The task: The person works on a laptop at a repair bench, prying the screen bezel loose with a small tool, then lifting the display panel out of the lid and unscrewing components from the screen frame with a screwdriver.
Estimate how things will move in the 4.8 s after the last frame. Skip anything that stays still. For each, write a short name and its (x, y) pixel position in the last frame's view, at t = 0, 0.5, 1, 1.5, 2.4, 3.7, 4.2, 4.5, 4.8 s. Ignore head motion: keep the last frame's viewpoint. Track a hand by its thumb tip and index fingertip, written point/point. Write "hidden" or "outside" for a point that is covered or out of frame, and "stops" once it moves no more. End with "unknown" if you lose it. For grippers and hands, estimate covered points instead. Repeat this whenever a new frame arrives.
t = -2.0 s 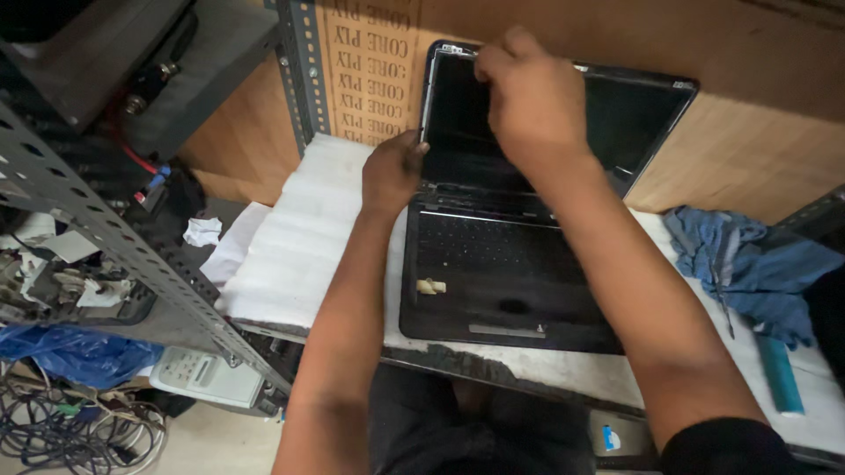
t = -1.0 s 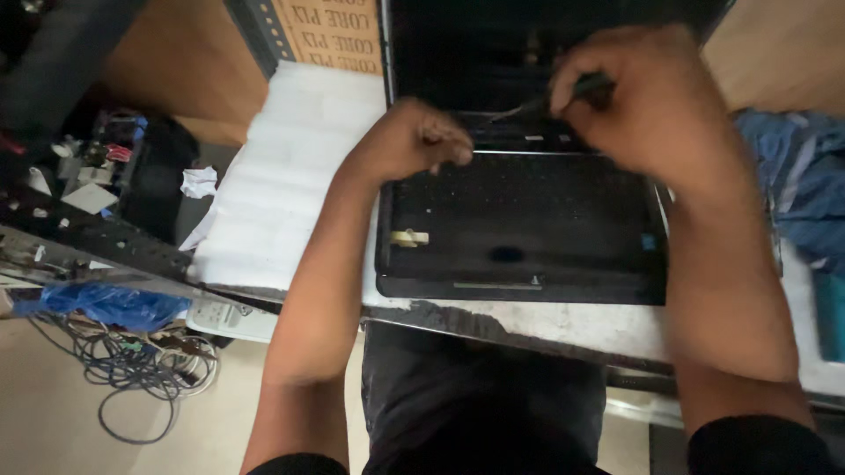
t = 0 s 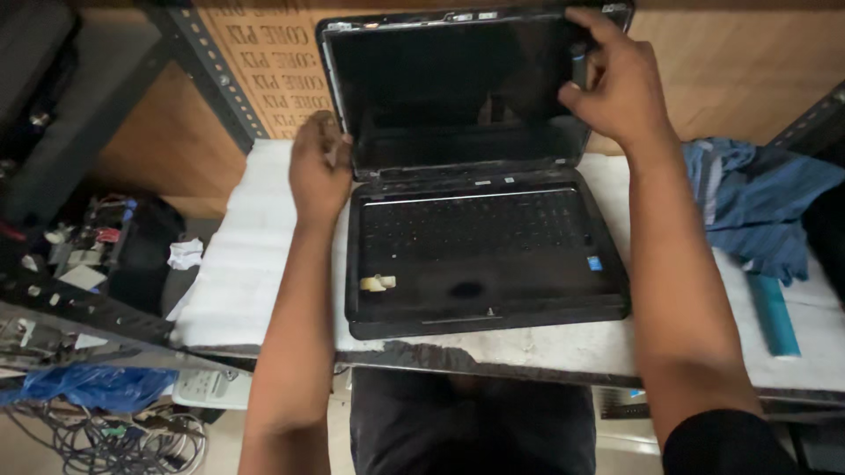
small dark-handled screwdriver: (580, 69) (579, 70) (589, 60) (602, 60) (606, 91) (588, 187) (589, 185) (576, 180) (577, 177)
left hand: (346, 137)/(331, 116) (340, 141)/(344, 122) (339, 140)/(346, 128) (340, 138)/(347, 128) (346, 141)/(347, 132) (343, 140)/(347, 144) (343, 141)/(349, 148) (343, 140)/(348, 141) (346, 141)/(349, 139)
right hand: (567, 90)/(571, 14) (568, 89)/(576, 30) (581, 70)/(596, 23) (594, 75)/(614, 37) (633, 107)/(648, 87) (594, 199)/(601, 199) (589, 192)/(598, 194) (577, 186)/(593, 195) (583, 184)/(597, 192)

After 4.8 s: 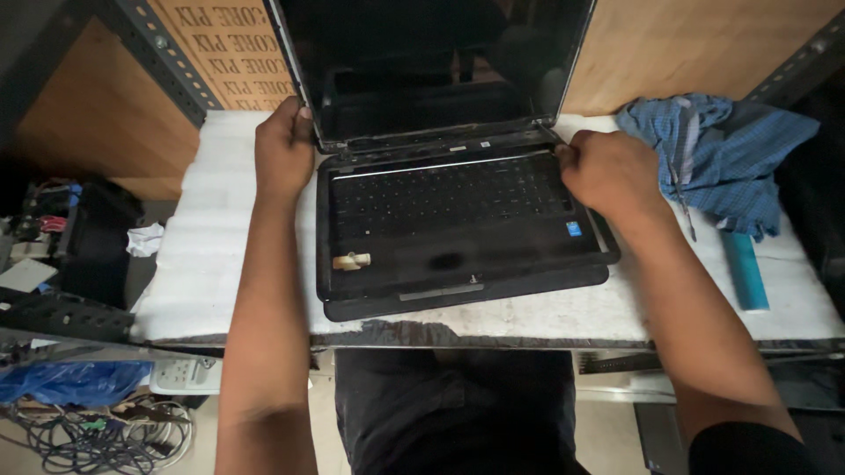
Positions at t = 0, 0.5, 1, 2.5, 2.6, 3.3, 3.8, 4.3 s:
left hand: (308, 109)/(311, 107) (306, 108)/(309, 110) (305, 106)/(310, 108) (305, 111)/(310, 116) (306, 111)/(310, 113) (324, 115)/(317, 85) (309, 111)/(314, 114) (307, 110)/(311, 112)
right hand: (561, 147)/(575, 155) (561, 147)/(575, 157) (566, 144)/(579, 161) (555, 152)/(560, 148) (556, 147)/(567, 139) (472, 134)/(486, 112) (555, 142)/(561, 127) (556, 146)/(563, 122)

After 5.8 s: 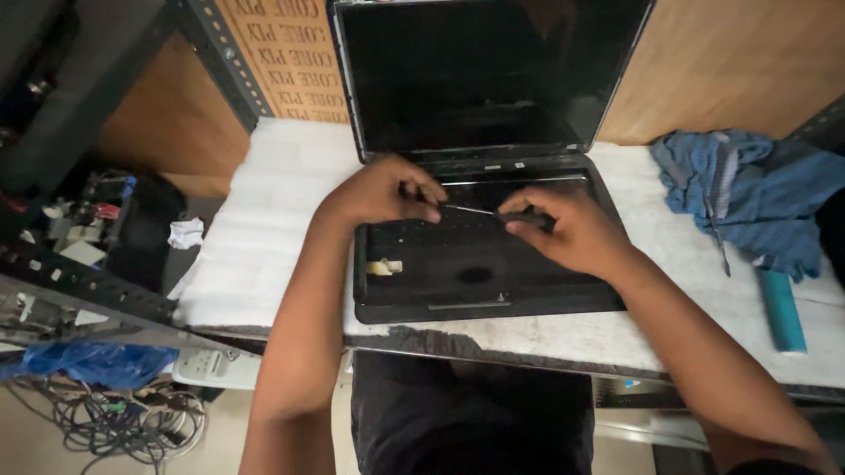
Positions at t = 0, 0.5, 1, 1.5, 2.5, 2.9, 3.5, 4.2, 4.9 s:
small dark-handled screwdriver: (506, 216) (504, 210) (429, 172) (408, 174) (403, 174) (400, 170) (406, 170) stops
left hand: (430, 216)/(438, 196) (432, 215)/(435, 204) (384, 158)/(379, 152) (372, 165)/(372, 133) (379, 158)/(372, 137) (378, 165)/(370, 143) (379, 151)/(373, 141) (371, 149)/(372, 140) (374, 144)/(373, 136)
right hand: (511, 229)/(506, 209) (505, 222)/(500, 200) (437, 181)/(451, 189) (415, 184)/(432, 196) (410, 203)/(415, 201) (415, 192)/(415, 188) (409, 187)/(420, 187) (418, 184)/(417, 162) (415, 183)/(424, 189)

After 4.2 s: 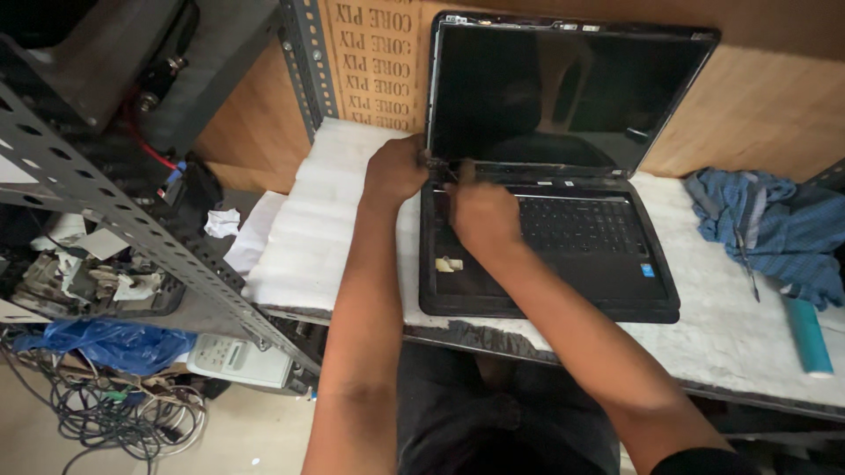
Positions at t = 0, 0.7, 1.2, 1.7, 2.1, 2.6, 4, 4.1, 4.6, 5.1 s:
left hand: (423, 157)/(424, 150) (426, 153)/(425, 146) (427, 154)/(424, 149) (429, 149)/(427, 147) (435, 133)/(429, 142) stops
right hand: (466, 194)/(466, 174) (462, 193)/(468, 200) (465, 186)/(468, 183) (464, 190)/(472, 200) (463, 201)/(469, 199) (466, 189)/(474, 194) (455, 194)/(465, 205) (454, 197)/(462, 211) (463, 208)/(463, 212) (460, 197)/(461, 201)

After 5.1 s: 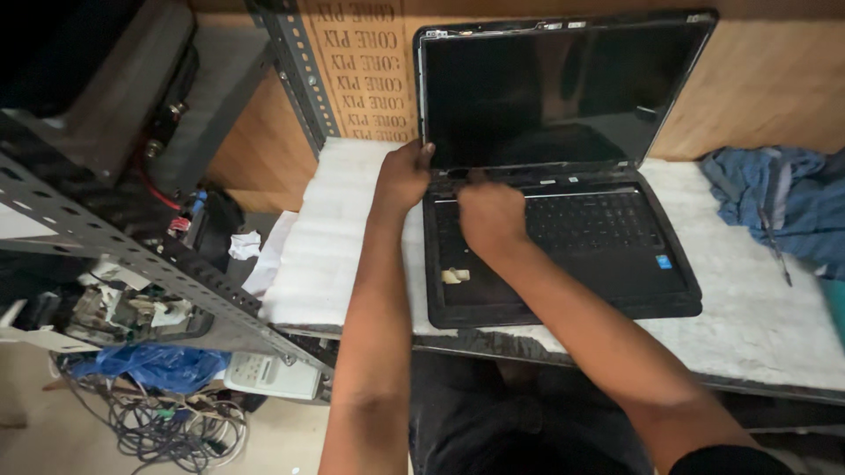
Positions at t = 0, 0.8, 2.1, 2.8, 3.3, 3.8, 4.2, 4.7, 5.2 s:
small dark-handled screwdriver: (457, 185) (506, 200) (576, 194) (720, 181) hidden hidden hidden hidden hidden
laptop display panel: (554, 99) (554, 99) (554, 99) (554, 99) (555, 95) (529, 98) (551, 100) (543, 98) (538, 101)
left hand: (432, 144)/(426, 152) (450, 170)/(449, 169) (506, 236)/(509, 229) (466, 157)/(460, 148) (431, 134)/(420, 106) (423, 131)/(415, 104) (437, 134)/(419, 102) (442, 146)/(423, 103) (414, 125)/(412, 103)
right hand: (465, 202)/(468, 206) (500, 207)/(504, 196) (586, 203)/(588, 193) (719, 195)/(725, 177) (628, 109)/(649, 62) (582, 89)/(592, 67) (603, 102)/(639, 42) (607, 94)/(646, 26) (615, 92)/(656, 36)

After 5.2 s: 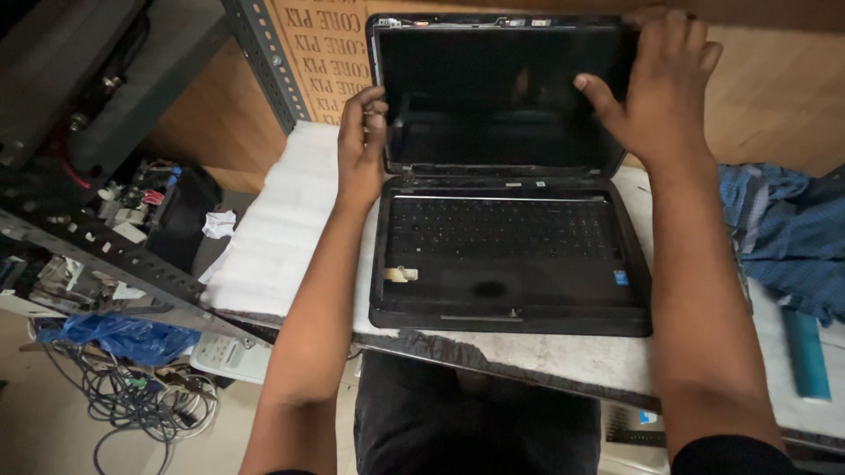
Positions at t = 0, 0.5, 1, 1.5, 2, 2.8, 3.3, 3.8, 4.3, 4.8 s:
laptop display panel: (504, 99) (506, 102) (519, 113) (520, 165) (507, 236) (505, 248) (502, 259) (504, 259) (497, 263) (498, 262)
left hand: (379, 114)/(380, 91) (377, 112)/(382, 94) (389, 130)/(382, 123) (389, 173)/(373, 173) (376, 215)/(391, 194) (381, 195)/(388, 183) (380, 188)/(382, 182) stops
right hand: (592, 95)/(637, 37) (579, 81)/(621, 44) (671, 86)/(719, 63) (633, 175)/(631, 170) (628, 221)/(610, 194) (632, 209)/(621, 182) (636, 208)/(628, 200) (632, 207)/(626, 204) stops

